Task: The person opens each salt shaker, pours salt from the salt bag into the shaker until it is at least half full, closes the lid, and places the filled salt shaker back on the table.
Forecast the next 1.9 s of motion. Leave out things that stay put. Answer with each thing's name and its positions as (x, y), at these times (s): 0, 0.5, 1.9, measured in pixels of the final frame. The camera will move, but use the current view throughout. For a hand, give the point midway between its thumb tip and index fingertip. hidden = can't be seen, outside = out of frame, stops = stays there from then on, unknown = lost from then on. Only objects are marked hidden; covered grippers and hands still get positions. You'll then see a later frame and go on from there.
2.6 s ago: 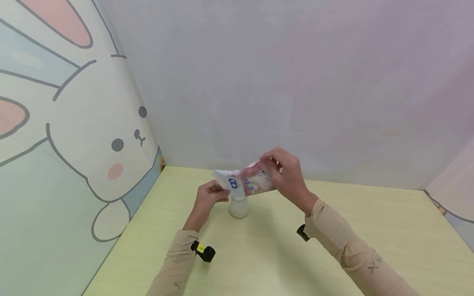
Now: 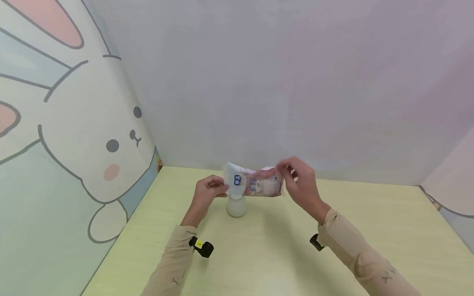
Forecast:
pink and white salt bag: (254, 182) (263, 185) (288, 205)
left hand: (226, 187) (233, 182) (277, 179)
right hand: (281, 168) (296, 179) (312, 227)

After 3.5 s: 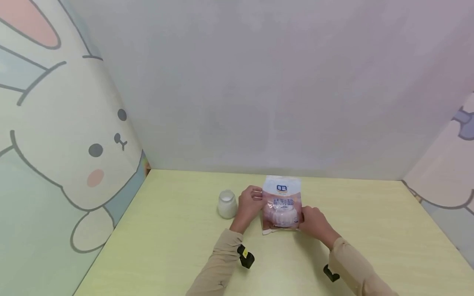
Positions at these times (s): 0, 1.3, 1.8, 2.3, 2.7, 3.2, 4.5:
left hand: (265, 199) (263, 203) (261, 206) (258, 207) (252, 208) (233, 209) (227, 204)
right hand: (302, 227) (304, 231) (313, 230) (327, 241) (332, 250) (341, 260) (348, 262)

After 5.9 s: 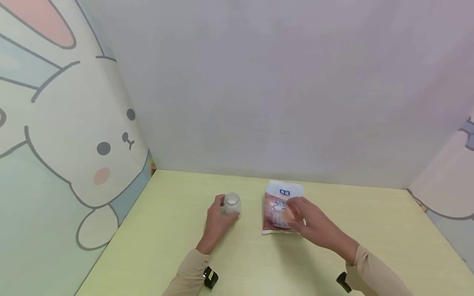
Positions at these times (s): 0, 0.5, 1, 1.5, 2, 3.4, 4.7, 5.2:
pink salt shaker lid: (293, 214) (275, 205) (258, 197) (243, 194) (233, 196) stops
right hand: (287, 216) (272, 209) (254, 201) (239, 197) (229, 199) (230, 202) (230, 198) (226, 197)

